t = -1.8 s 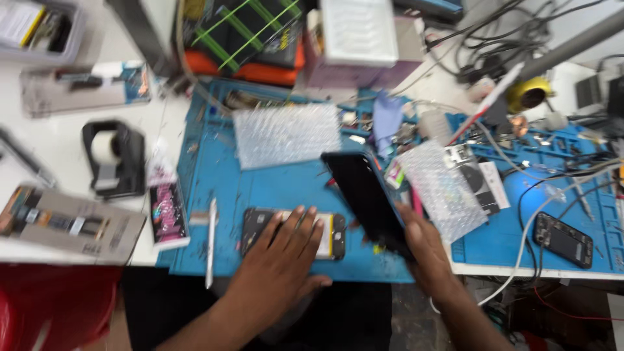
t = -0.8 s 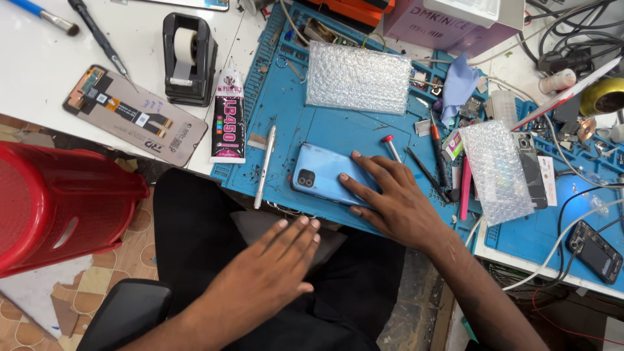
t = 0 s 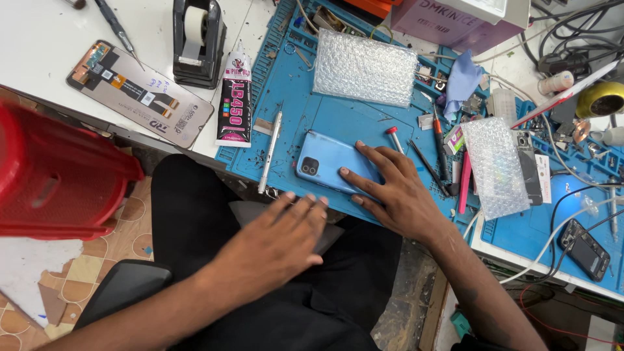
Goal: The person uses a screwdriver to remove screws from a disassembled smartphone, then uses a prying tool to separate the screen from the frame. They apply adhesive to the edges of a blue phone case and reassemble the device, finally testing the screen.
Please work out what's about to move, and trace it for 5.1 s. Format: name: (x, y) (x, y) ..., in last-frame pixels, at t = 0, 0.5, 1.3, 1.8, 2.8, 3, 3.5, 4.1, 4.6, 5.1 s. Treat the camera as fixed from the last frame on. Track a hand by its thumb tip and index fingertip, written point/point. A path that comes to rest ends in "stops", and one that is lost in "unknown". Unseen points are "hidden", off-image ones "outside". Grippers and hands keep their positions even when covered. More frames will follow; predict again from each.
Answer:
blue phone back cover: (340, 166) (337, 166) (342, 171) (347, 175) (384, 192) (396, 220) (391, 258) (367, 218) (341, 209) (341, 210)
black smartphone body: (338, 171) (337, 169) (342, 173) (346, 177) (382, 195) (395, 222) (390, 261) (364, 225) (340, 212) (340, 214)
left hand: (318, 262)/(320, 210) (305, 228)/(301, 174) (324, 193)/(322, 133) (321, 197)/(328, 145) (360, 197)/(369, 174) (376, 234)/(393, 199) (381, 269)/(396, 241) (350, 236)/(364, 216) (336, 224)/(338, 203) (333, 225)/(332, 206)
right hand: (354, 201)/(341, 172) (355, 206)/(340, 174) (353, 231)/(353, 172) (368, 224)/(371, 178) (403, 216)/(414, 188) (405, 235)/(419, 208) (400, 270)/(421, 247) (396, 238)/(389, 211) (355, 224)/(355, 207) (358, 229)/(358, 210)

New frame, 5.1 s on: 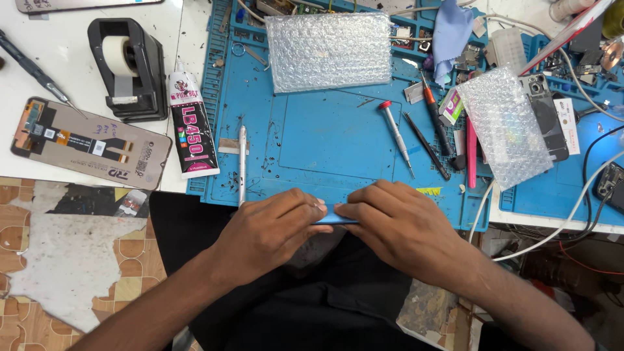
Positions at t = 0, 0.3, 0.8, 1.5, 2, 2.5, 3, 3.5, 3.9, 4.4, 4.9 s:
blue phone back cover: (331, 215) (349, 220) (348, 209) (354, 210) (356, 206) (339, 222) (339, 224) (346, 231) (342, 225) (339, 224) (355, 237)
black smartphone body: (331, 219) (349, 224) (348, 212) (353, 214) (356, 209) (339, 225) (339, 227) (346, 234) (341, 228) (339, 227) (354, 240)
left hand: (326, 232)/(321, 213) (328, 240)/(331, 215) (339, 223)/(343, 202) (330, 225)/(332, 206) (326, 219)/(329, 197) (340, 244)/(348, 228) (331, 241)/(338, 228) (356, 269)/(354, 254) (346, 267)/(340, 250) (344, 268)/(339, 260) (344, 261)/(343, 241)
right hand: (354, 232)/(349, 213) (375, 236)/(372, 215) (353, 221)/(357, 203) (374, 227)/(382, 211) (392, 230)/(399, 219) (367, 260)/(378, 257) (370, 253)/(383, 239) (374, 260)/(386, 234) (371, 250)/(381, 228) (371, 249)/(384, 229) (370, 262)/(379, 232)

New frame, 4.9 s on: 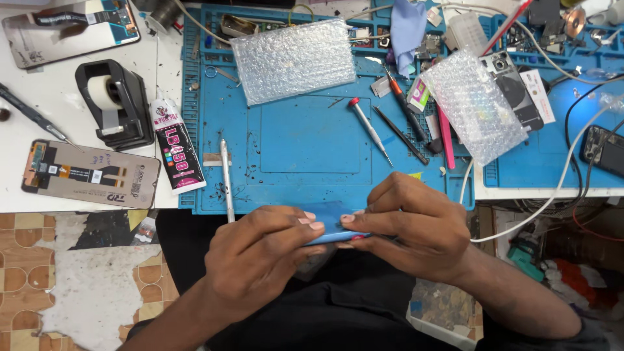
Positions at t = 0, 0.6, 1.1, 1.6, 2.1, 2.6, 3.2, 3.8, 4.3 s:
blue phone back cover: (330, 223) (316, 201) (309, 188) (309, 190) (324, 187) (325, 193) (327, 205) (361, 244) (364, 299)
black smartphone body: (330, 226) (316, 207) (309, 193) (311, 197) (324, 194) (325, 200) (326, 217) (356, 255) (364, 307)
left hand: (323, 247)/(315, 227) (307, 221)/(297, 197) (299, 199)/(294, 183) (300, 201)/(294, 186) (305, 200)/(305, 180) (298, 206)/(295, 185) (292, 219)/(285, 200) (337, 266)/(327, 236) (355, 323)/(344, 288)
right hand: (350, 246)/(351, 215) (335, 218)/(326, 193) (329, 201)/(327, 184) (336, 201)/(331, 182) (349, 200)/(350, 183) (360, 207)/(365, 190) (378, 223)/(368, 196) (381, 263)/(384, 232) (377, 309)/(380, 286)

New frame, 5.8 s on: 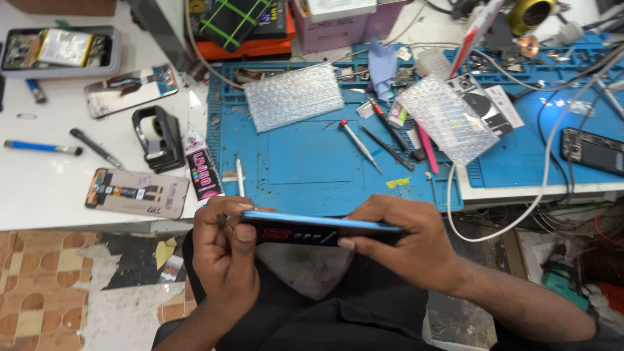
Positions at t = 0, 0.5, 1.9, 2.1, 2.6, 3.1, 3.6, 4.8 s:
blue phone back cover: (320, 221) (366, 227) (350, 236) (341, 249) (331, 261) (333, 263) (334, 263) (329, 270)
black smartphone body: (314, 235) (365, 233) (350, 238) (341, 251) (332, 263) (333, 265) (334, 265) (330, 271)
left hand: (248, 232)/(246, 215) (309, 227)/(309, 205) (354, 320)/(352, 300) (349, 325)/(347, 306) (335, 350)/(343, 333) (332, 339)/(337, 327) (339, 350)/(341, 321) (346, 337)/(343, 325)
right hand: (348, 247)/(351, 228) (373, 242)/(386, 215) (364, 286)/(352, 269) (354, 293)/(348, 276) (352, 313)/(348, 297) (349, 310)/(352, 297) (353, 307)/(349, 288) (362, 311)/(354, 290)

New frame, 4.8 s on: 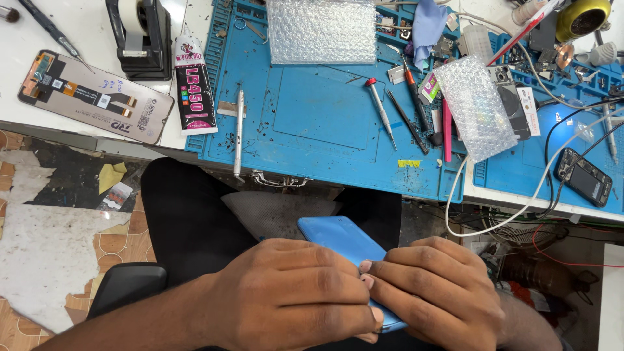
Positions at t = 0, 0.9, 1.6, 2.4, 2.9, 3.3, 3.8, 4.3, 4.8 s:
blue phone back cover: (351, 252) (355, 243) (351, 258) (364, 245) (340, 309) (305, 275) (228, 237) (219, 244) (228, 277)
black smartphone body: (351, 253) (355, 245) (351, 260) (364, 247) (340, 311) (303, 273) (228, 237) (221, 243) (228, 277)
black and pink adhesive tube: (195, 89) (195, 89) (195, 89) (195, 89) (195, 89) (195, 89) (201, 79) (310, 52) (336, 74)
left hand: (373, 336)/(369, 321) (370, 318)/(372, 292) (360, 307)/(379, 307) (354, 286)/(354, 287) (343, 304)/(350, 260) (302, 301)/(315, 256) (234, 257)/(182, 199) (186, 248)/(232, 195) (244, 263)/(222, 226)
right hand: (375, 300)/(370, 277) (375, 292)/(370, 259) (364, 303)/(364, 268) (371, 277)/(365, 271) (362, 317)/(354, 289) (329, 238)/(315, 224) (175, 83)/(204, 30) (309, 75)/(319, 32) (329, 89)/(339, 69)

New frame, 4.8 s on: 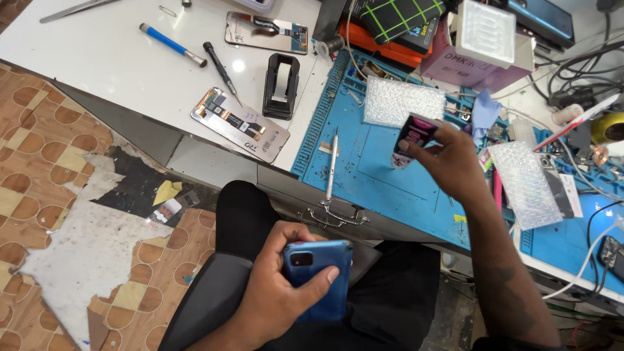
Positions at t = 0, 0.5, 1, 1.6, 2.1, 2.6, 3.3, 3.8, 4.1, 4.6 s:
blue phone back cover: (318, 281) (320, 284) (326, 286) (329, 299) (337, 296) (333, 301) (338, 298) (344, 299) (341, 300) (341, 309)
black smartphone body: (318, 281) (320, 284) (321, 283) (328, 294) (335, 292) (332, 294) (337, 294) (342, 296) (341, 296) (341, 302)
black and pink adhesive tube: (413, 139) (438, 154) (467, 261) (460, 280) (414, 304) (446, 311) (412, 314) (445, 313) (469, 283) (423, 312)
left hand: (334, 271)/(317, 237) (335, 279)/(329, 251) (338, 298)/(339, 287) (341, 310)/(353, 300) (353, 312)/(360, 297) (345, 322)/(356, 304) (345, 323)/(365, 302) (347, 315)/(367, 299) (343, 327)/(362, 303) (348, 331)/(363, 312)
right hand: (405, 149)/(413, 136) (416, 173)/(409, 161) (411, 282)/(402, 257) (411, 286)/(399, 269) (421, 308)/(417, 296) (449, 303)/(450, 291) (433, 312)/(438, 306) (449, 304)/(437, 291) (464, 286)/(457, 263) (449, 306)/(455, 299)

